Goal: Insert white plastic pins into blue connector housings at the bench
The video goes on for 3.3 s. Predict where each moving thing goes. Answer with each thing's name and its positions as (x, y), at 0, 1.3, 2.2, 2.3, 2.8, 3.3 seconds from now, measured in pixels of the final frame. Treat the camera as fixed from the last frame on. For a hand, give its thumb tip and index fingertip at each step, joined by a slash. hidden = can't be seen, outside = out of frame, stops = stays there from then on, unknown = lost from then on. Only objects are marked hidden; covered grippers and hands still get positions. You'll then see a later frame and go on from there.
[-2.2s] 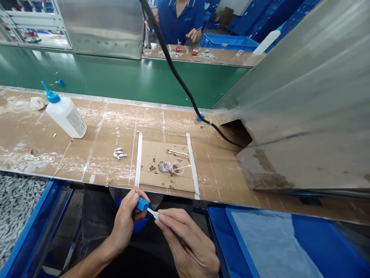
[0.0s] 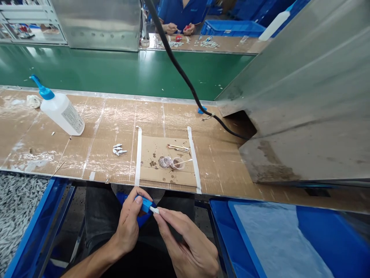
blue connector housing: (146, 205) (147, 213) (149, 224) (147, 225) (145, 231) (157, 235)
white plastic pin: (154, 210) (158, 218) (155, 231) (153, 230) (153, 236) (165, 239)
left hand: (142, 193)/(149, 203) (143, 211)/(151, 209) (148, 219)/(152, 224) (145, 214)/(149, 223) (144, 217)/(148, 226) (156, 218)/(160, 234)
right hand: (161, 216)/(159, 213) (159, 222)/(154, 215) (156, 232)/(151, 240) (157, 232)/(152, 243) (157, 236)/(154, 252) (162, 243)/(160, 261)

